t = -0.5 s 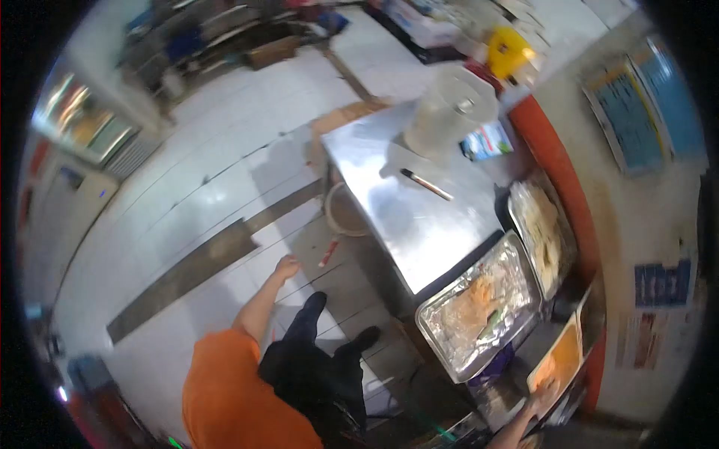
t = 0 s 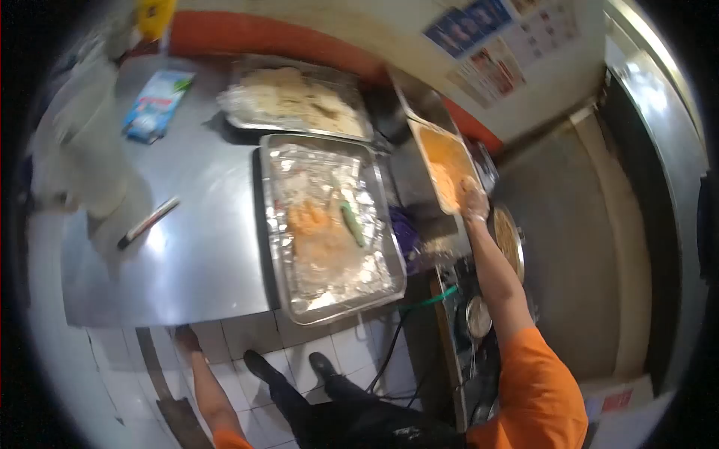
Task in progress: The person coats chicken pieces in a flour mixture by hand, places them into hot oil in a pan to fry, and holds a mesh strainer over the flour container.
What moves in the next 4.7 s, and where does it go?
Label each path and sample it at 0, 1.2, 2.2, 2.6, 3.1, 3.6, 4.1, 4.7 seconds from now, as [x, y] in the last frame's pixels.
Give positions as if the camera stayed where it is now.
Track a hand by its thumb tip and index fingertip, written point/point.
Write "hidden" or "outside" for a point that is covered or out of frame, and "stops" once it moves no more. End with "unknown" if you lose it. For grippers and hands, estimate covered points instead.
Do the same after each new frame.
round metal mesh strainer: hidden hidden hidden hidden outside [480, 122] [461, 117] [459, 117]
left hand: [188, 324]/[184, 318] [384, 270]/[364, 277] [434, 260]/[415, 263] [444, 288]/[428, 290] [353, 437]/[342, 438] [462, 203]/[450, 202] [452, 183]/[443, 184] [450, 187]/[445, 189]
right hand: [461, 186]/[464, 187] [437, 279]/[434, 282] [450, 278]/[448, 281] [433, 314]/[429, 315] [505, 252]/[499, 252] [444, 195]/[445, 193] [418, 214]/[416, 213] [435, 181]/[430, 176]

